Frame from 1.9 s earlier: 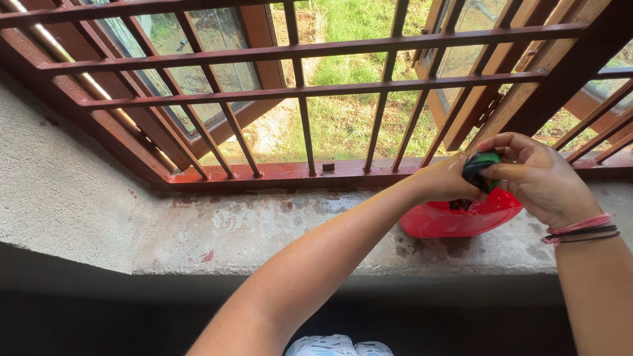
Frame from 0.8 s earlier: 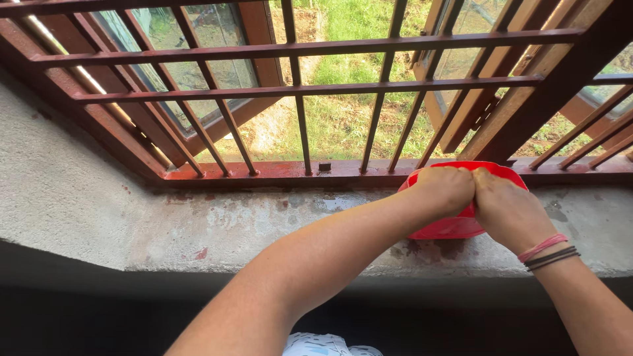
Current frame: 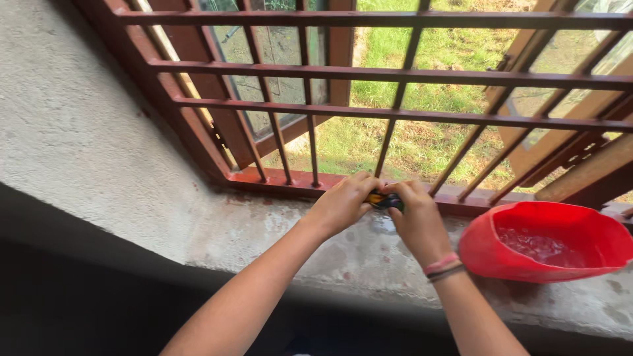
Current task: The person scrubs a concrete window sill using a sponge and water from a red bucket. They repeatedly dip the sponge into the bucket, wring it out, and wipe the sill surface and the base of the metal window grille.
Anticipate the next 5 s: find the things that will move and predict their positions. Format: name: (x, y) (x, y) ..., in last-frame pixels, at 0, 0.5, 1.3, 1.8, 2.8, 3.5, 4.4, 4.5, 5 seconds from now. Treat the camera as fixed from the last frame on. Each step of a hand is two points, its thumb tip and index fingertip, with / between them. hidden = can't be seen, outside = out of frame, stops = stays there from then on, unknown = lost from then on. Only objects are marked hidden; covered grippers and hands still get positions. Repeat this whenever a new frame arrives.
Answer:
dark multicolored cleaning rag: (385, 201) (330, 196) (340, 175) (337, 179) (339, 178) (342, 181) stops
left hand: (371, 207)/(380, 185) (318, 210)/(317, 187) (330, 176)/(333, 159) (328, 181)/(329, 167) (326, 170)/(331, 167) (324, 175)/(326, 165) (324, 182)/(323, 173) stops
right hand: (387, 207)/(385, 186) (350, 193)/(342, 184) (342, 176)/(337, 168) (344, 178)/(338, 171) (346, 177)/(341, 172) (353, 177)/(345, 171) (351, 182)/(343, 174) stops

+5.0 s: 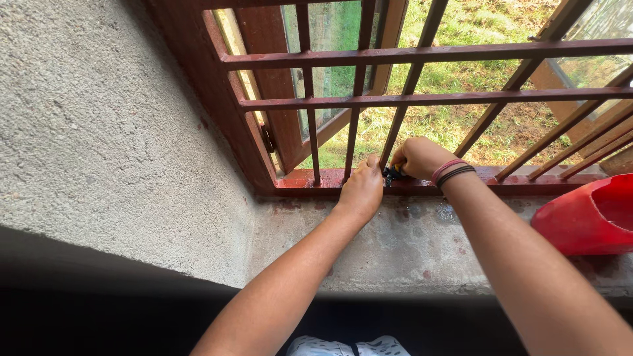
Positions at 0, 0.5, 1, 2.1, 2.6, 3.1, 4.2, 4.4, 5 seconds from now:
dark multicolored cleaning rag: (394, 173) (393, 174) (395, 177) (396, 183) (445, 195) (463, 193) (603, 206) outside (365, 189)
left hand: (372, 176)/(370, 166) (374, 174)/(370, 167) (367, 176)/(376, 159) (367, 174)/(372, 173) (373, 184)/(373, 172) (374, 182)/(373, 168) (592, 238)/(604, 225) (621, 226)/(620, 220) (355, 159)/(366, 167)
right hand: (403, 170)/(391, 166) (406, 167)/(392, 165) (408, 172)/(401, 176) (396, 190)/(396, 182) (448, 199)/(446, 187) (465, 199)/(462, 176) (598, 215)/(579, 202) (628, 207)/(598, 191) (373, 190)/(354, 181)

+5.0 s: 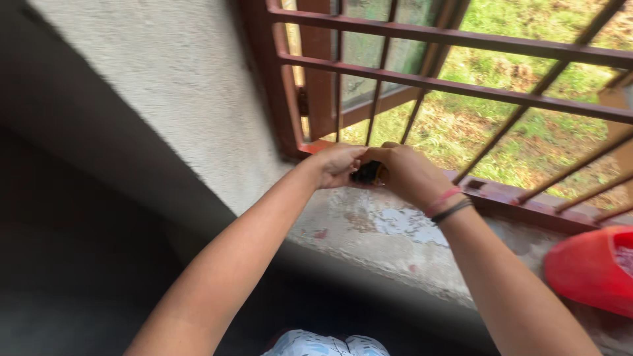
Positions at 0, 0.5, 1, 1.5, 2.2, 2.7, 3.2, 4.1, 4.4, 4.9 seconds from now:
dark multicolored cleaning rag: (369, 173) (310, 172) (310, 171) hidden hidden (286, 218) (305, 214) (319, 237) (343, 177) (344, 232)
left hand: (370, 146)/(379, 157) (304, 152)/(306, 146) (304, 170)/(306, 154) (300, 156)/(304, 140) (305, 162)/(309, 141) (277, 217)/(285, 193) (296, 213)/(300, 195) (309, 243)/(311, 223) (333, 183)/(334, 169) (334, 231)/(341, 218)
right hand: (373, 172)/(358, 159) (307, 177)/(300, 152) (313, 176)/(306, 159) (306, 165)/(303, 155) (313, 161)/(309, 155) (293, 217)/(280, 208) (313, 217)/(297, 210) (333, 238)/(318, 231) (357, 178)/(337, 170) (354, 245)/(344, 224)

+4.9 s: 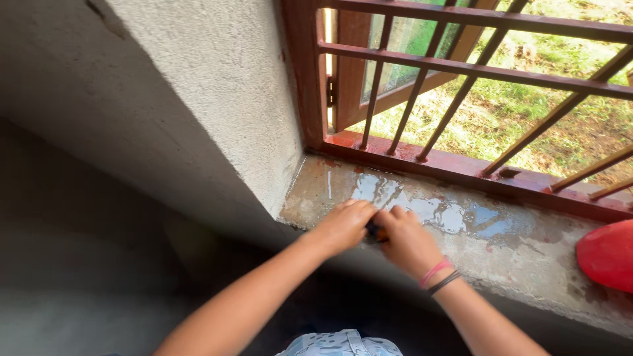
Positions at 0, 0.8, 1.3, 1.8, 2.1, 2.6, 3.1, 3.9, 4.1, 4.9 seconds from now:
dark multicolored cleaning rag: (375, 231) (332, 234) (407, 212) (419, 255) (447, 207) (406, 261) (425, 262) (456, 279) (456, 252) (632, 245)
left hand: (364, 231)/(371, 217) (348, 190)/(350, 182) (396, 214)/(400, 200) (408, 259)/(413, 244) (437, 209)/(442, 195) (397, 262)/(403, 247) (416, 262)/(422, 247) (449, 288)/(446, 268) (441, 258)/(443, 242) (602, 237)/(613, 224)
right hand: (386, 244)/(374, 223) (349, 238)/(336, 225) (418, 217)/(402, 202) (432, 262)/(409, 244) (459, 212)/(446, 198) (420, 274)/(406, 248) (438, 272)/(424, 252) (477, 290)/(454, 268) (478, 264)/(457, 245) outside/(628, 226)

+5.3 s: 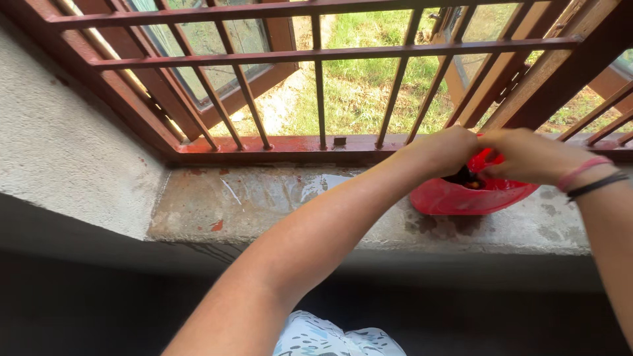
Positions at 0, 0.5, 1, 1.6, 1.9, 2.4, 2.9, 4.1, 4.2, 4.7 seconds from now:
dark multicolored cleaning rag: (463, 176) (469, 183) (488, 171) (488, 163) (533, 121) (468, 179) (491, 153) (488, 174) (480, 180) (490, 159)
left hand: (467, 165)/(476, 155) (461, 180)/(473, 175) (482, 155)/(481, 149) (469, 186)/(476, 172) (500, 167)/(492, 157) (454, 180)/(454, 177) (498, 145)/(500, 125) (463, 175)/(464, 174) (468, 179)/(466, 175) (481, 184)/(481, 164)
right hand: (483, 173)/(469, 153) (479, 180)/(461, 177) (486, 172)/(483, 164) (497, 158)/(486, 151) (523, 131)/(519, 116) (473, 182)/(467, 179) (496, 146)/(496, 109) (492, 172)/(480, 177) (487, 178)/(473, 185) (514, 147)/(499, 143)

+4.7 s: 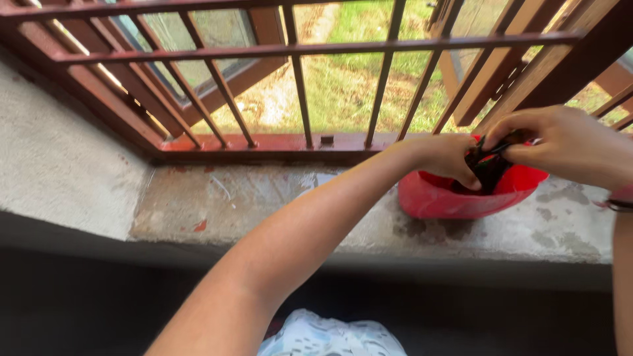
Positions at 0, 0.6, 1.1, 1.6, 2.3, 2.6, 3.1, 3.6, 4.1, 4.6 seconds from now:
dark multicolored cleaning rag: (487, 164) (483, 184) (463, 178) (493, 145) (500, 162) (490, 164) (397, 155) (348, 189) (348, 209) (364, 176)
left hand: (476, 190)/(478, 168) (454, 180)/(457, 175) (453, 196)/(464, 189) (482, 165)/(478, 138) (489, 161)/(483, 144) (482, 160)/(485, 144) (387, 156)/(391, 140) (338, 189)/(343, 166) (342, 209)/(346, 201) (357, 168)/(360, 164)
right hand: (512, 153)/(496, 147) (501, 167)/(491, 151) (465, 190)/(463, 182) (502, 147)/(504, 119) (482, 182)/(514, 125) (491, 170)/(489, 144) (394, 169)/(399, 133) (358, 196)/(352, 171) (356, 214)/(349, 206) (376, 176)/(365, 165)

